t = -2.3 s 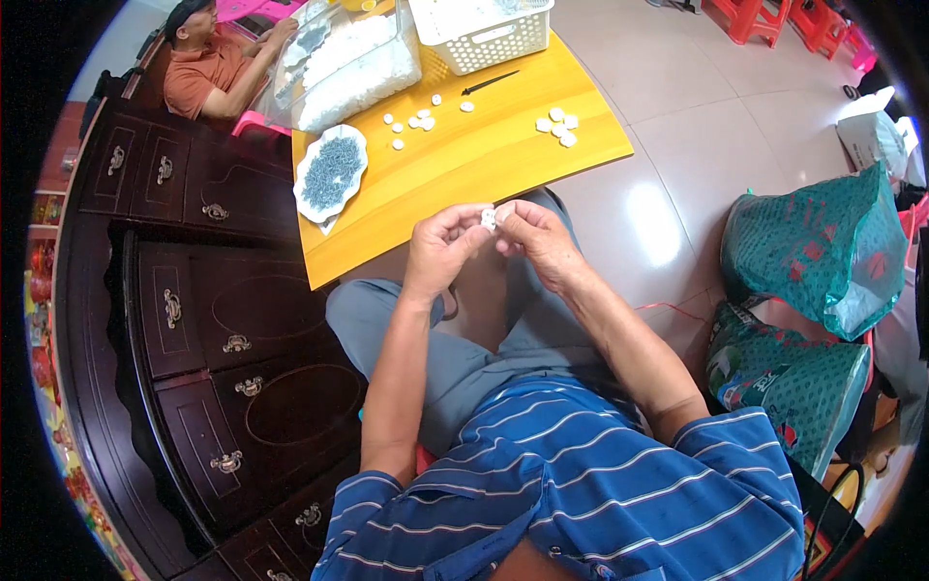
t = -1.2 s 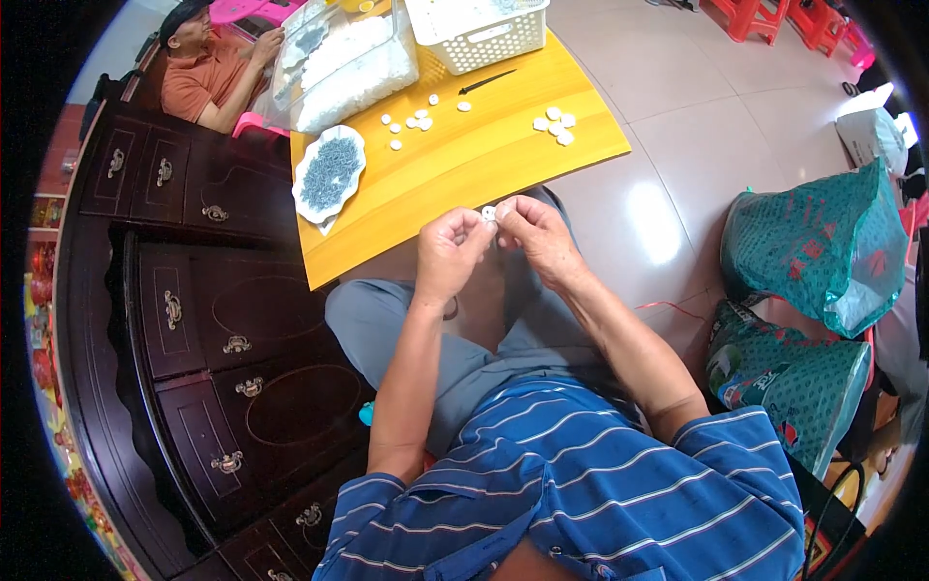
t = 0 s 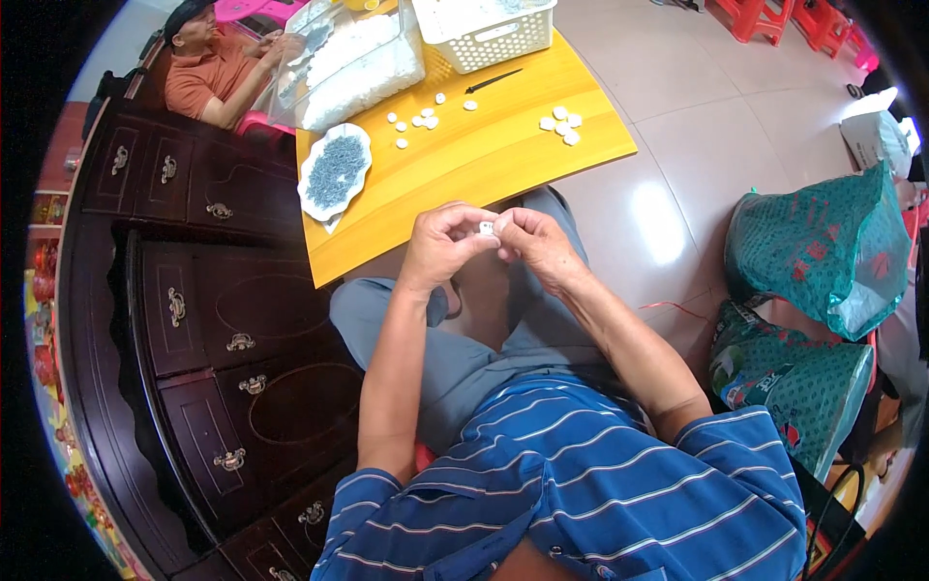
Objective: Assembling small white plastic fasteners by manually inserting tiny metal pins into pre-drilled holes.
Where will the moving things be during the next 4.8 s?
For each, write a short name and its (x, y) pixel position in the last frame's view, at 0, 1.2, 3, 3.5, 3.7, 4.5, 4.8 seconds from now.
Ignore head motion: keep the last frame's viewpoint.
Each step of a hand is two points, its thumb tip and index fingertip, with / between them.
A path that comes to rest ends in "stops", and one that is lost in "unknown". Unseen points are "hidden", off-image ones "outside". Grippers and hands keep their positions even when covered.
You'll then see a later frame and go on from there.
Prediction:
white plastic fastener insert: (488, 228) (506, 207) hidden hidden hidden hidden hidden
left hand: (493, 241)/(493, 224) (489, 227)/(492, 215) (475, 258)/(477, 260) (473, 234)/(461, 228) (455, 190)/(446, 189) (376, 136)/(378, 147) (358, 133)/(365, 145)
right hand: (494, 220)/(492, 235) (518, 201)/(514, 209) (443, 137)/(443, 130) (461, 139)/(465, 138) (459, 146)/(462, 146) (451, 163)/(449, 154) (449, 164)/(450, 157)

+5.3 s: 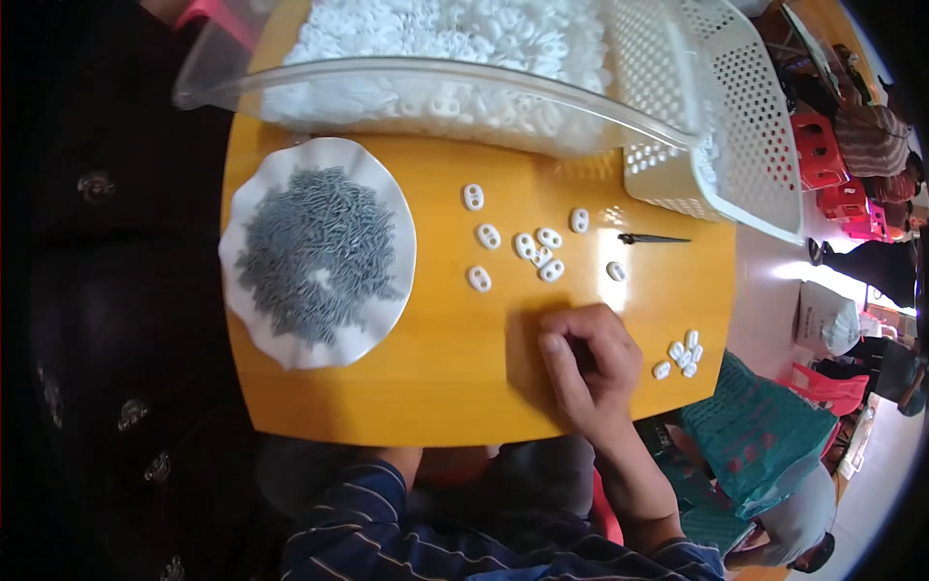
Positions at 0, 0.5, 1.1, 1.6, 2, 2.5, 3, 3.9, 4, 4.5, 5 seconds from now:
left hand: (402, 325)/(407, 340) (461, 331)/(447, 317) (353, 382)/(328, 363) (380, 321)/(364, 294) (380, 313)/(373, 297) (374, 317)/(372, 316) (460, 383)/(458, 376) (529, 460)/(532, 454) (529, 461)/(535, 455) (527, 450)/(530, 441) (522, 453)/(528, 445)
right hand: (551, 339)/(556, 329) (551, 277)/(554, 254) (533, 338)/(533, 328) (540, 350)/(551, 350) (543, 351)/(550, 348) (537, 367)/(541, 363) (529, 418)/(538, 414) (561, 442)/(556, 437) (554, 439)/(549, 429) (548, 447)/(544, 441) (542, 459)/(540, 448)

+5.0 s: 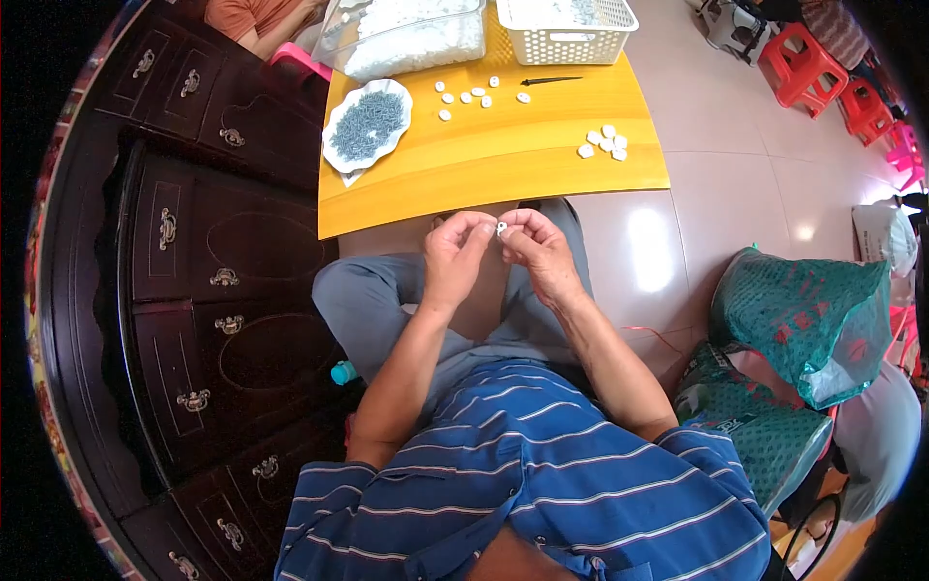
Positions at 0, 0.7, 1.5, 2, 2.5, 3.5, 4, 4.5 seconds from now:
white plastic fastener insert: (502, 228) (498, 232) (501, 231) (504, 230) (512, 224) (518, 218) (509, 226) (506, 228)
white oval two-hole fastener shell: (444, 115) (444, 115) (444, 115) (444, 115) (444, 115) (469, 187) (488, 223) (489, 222)
tiny metal spring: (496, 225) (492, 228) (497, 228) (499, 227) (504, 218) (511, 212) (501, 222) (498, 226)
left hand: (487, 225)/(493, 221) (486, 227)/(491, 224) (489, 229)/(496, 227) (492, 224)/(496, 224) (442, 138)/(434, 119) (472, 186)/(474, 178) (485, 228)/(489, 214) (485, 228)/(489, 211)
right hand: (504, 231)/(503, 223) (500, 234)/(499, 229) (501, 234)/(502, 231) (504, 231)/(504, 227) (512, 224)/(514, 220) (521, 220)/(522, 213) (511, 229)/(512, 221) (508, 229)/(509, 225)

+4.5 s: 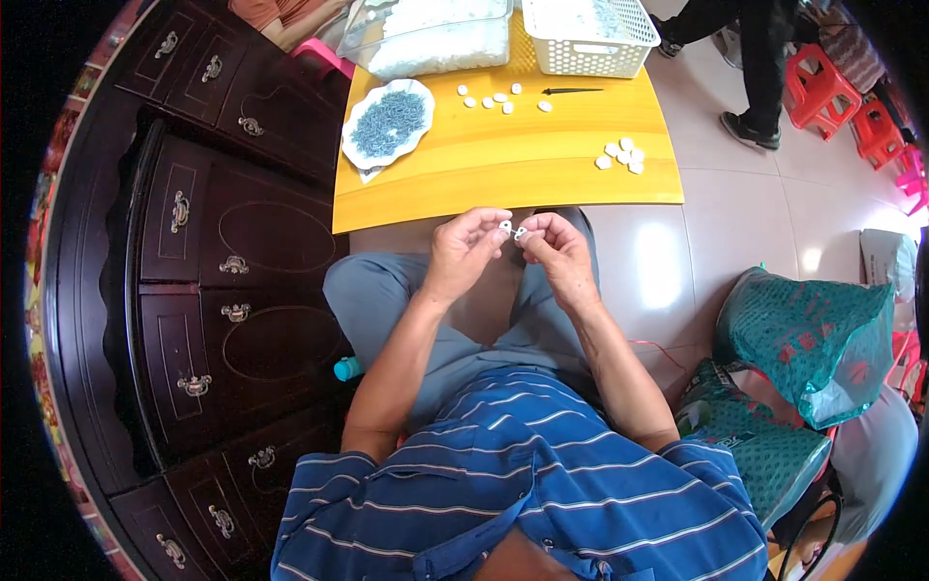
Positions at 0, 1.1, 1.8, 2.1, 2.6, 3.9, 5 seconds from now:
left hand: (501, 233)/(506, 216) (508, 240)/(515, 228) (516, 248)/(520, 219) (519, 246)/(523, 218) (520, 249)/(521, 221) (516, 237)/(515, 246) (518, 245)/(521, 218)

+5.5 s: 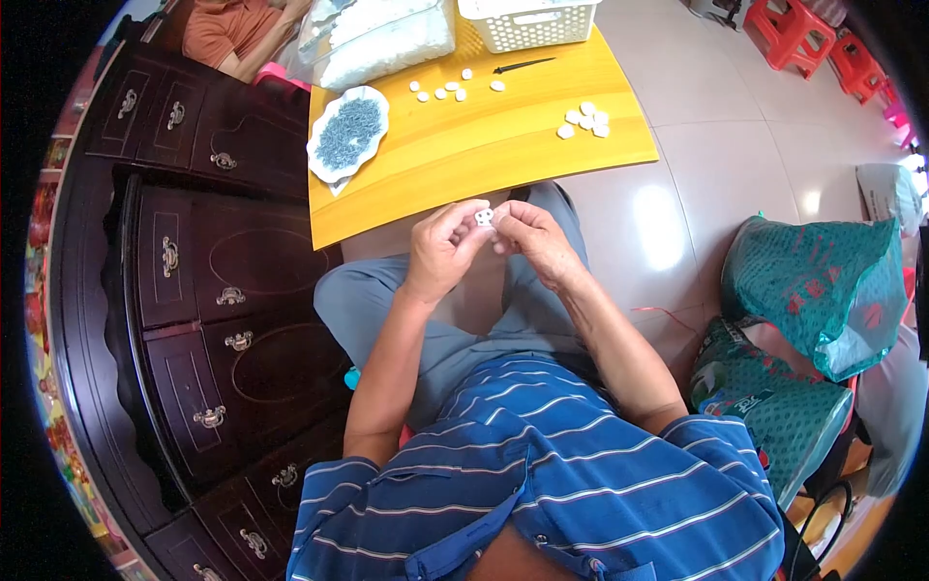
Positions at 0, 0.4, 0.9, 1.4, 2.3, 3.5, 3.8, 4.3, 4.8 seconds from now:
white plastic fastener insert: (485, 218) (483, 217) (484, 221) (483, 220) (479, 224) (483, 222) (485, 219) (494, 208) (528, 195)
white oval two-hole fastener shell: (483, 218) (482, 217) (483, 221) (481, 220) (477, 224) (481, 221) (484, 219) (493, 208) (527, 195)
left hand: (485, 230)/(485, 207) (480, 232)/(483, 209) (476, 223)/(483, 208) (493, 239)/(491, 209) (482, 232)/(485, 212) (488, 227)/(490, 208) (490, 226)/(493, 207) (496, 216)/(500, 198) (526, 205)/(533, 184)
right hand: (494, 216)/(490, 227) (494, 212)/(492, 226) (496, 213)/(498, 223) (496, 213)/(496, 222) (488, 215)/(482, 229) (493, 216)/(489, 226) (496, 212)/(492, 224) (506, 204)/(501, 215) (534, 188)/(530, 196)

